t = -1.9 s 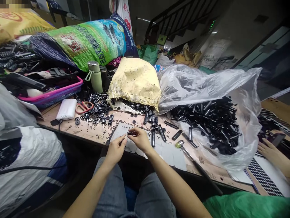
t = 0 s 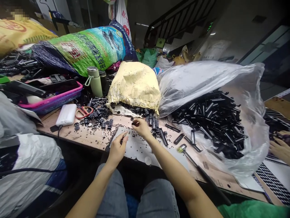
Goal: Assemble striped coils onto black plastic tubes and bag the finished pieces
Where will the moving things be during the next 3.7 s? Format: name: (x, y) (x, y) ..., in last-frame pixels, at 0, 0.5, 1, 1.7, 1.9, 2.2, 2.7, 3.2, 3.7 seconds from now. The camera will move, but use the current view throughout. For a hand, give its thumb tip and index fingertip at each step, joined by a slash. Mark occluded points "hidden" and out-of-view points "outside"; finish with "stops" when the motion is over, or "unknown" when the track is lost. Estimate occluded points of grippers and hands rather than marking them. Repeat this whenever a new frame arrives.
metal pin with stacked black discs: (123, 139) (127, 140) (119, 134) (129, 135) (131, 137) (127, 134) (122, 137) (122, 139) (122, 140)
small black plastic disc: (136, 124) (129, 136) hidden hidden hidden hidden hidden hidden hidden
small black plastic disc: (132, 119) (132, 119) (131, 119) (131, 130) (133, 133) hidden hidden hidden hidden
left hand: (128, 137)/(128, 133) (132, 139)/(130, 130) (124, 135)/(123, 128) (132, 136)/(131, 130) (134, 138)/(133, 132) (132, 135)/(131, 129) (126, 134)/(127, 131) (126, 136)/(127, 133) (127, 138)/(127, 135)
right hand: (132, 126)/(132, 123) (135, 140)/(129, 134) (128, 120)/(126, 119) (133, 133)/(131, 130) (136, 135)/(133, 133) (135, 129)/(131, 126) (133, 118)/(132, 118) (118, 116)/(128, 111) (131, 129)/(130, 123)

